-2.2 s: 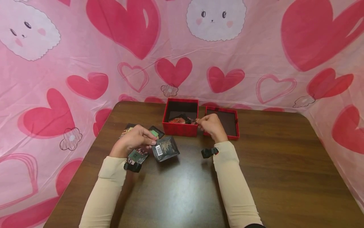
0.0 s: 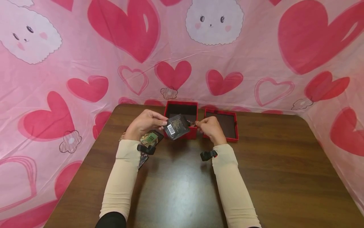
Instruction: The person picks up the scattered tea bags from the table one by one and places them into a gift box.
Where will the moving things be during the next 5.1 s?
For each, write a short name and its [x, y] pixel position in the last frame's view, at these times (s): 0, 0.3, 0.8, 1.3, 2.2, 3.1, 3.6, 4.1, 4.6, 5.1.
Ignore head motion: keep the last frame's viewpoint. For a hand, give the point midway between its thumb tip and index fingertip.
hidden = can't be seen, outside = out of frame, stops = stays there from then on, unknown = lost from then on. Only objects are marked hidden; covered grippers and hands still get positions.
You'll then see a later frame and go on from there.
black tea bag with barcode: [177, 127] [177, 124] [175, 122] [176, 120] [177, 116] [174, 119] [171, 120] stops
left hand: [167, 122] [166, 120] [165, 118] [166, 116] [169, 112] [172, 110] [162, 108] [140, 109] [131, 117] [125, 125]

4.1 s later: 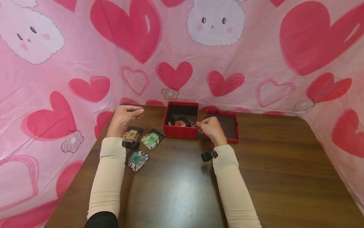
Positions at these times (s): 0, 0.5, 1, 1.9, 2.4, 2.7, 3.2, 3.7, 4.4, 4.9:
left hand: [142, 110] [132, 118] [126, 125] [123, 135] [121, 138] [120, 141] [121, 142] [122, 143] [122, 141] [121, 137]

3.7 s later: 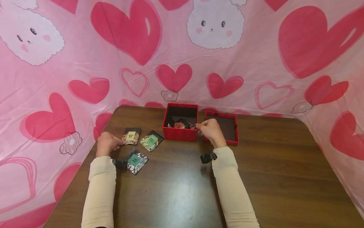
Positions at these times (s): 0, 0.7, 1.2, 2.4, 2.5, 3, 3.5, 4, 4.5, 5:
yellow-label tea bag: [131, 136] [133, 137] [132, 136] [136, 124] [136, 123] [141, 121] [145, 118] [149, 115] [155, 112] [161, 110]
left hand: [121, 144] [121, 143] [120, 139] [121, 126] [121, 126] [126, 123] [130, 120] [135, 117] [142, 113] [147, 111]

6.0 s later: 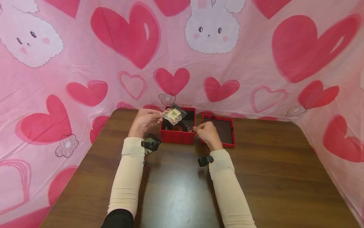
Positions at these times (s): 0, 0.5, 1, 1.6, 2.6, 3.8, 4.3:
yellow-label tea bag: [175, 115] [180, 128] stops
left hand: [162, 114] [162, 117] [151, 120] [143, 127] [138, 142] stops

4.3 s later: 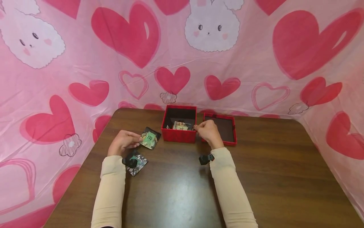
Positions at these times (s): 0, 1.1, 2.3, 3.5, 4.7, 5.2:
light green-label tea bag: [150, 138] [146, 127] [153, 118] [169, 116] [180, 127] [180, 127]
left hand: [140, 139] [134, 127] [143, 118] [158, 116] [168, 117] [157, 124]

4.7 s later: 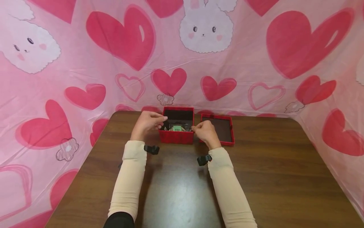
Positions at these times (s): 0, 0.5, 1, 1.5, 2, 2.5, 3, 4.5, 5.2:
teal-label floral tea bag: [133, 166] [133, 166] [133, 166] [133, 166] [133, 166] [133, 166] [133, 166] [137, 162] [137, 147]
left hand: [165, 119] [154, 126] [148, 133] [143, 137] [139, 144] [134, 148] [132, 154] [130, 153] [130, 139]

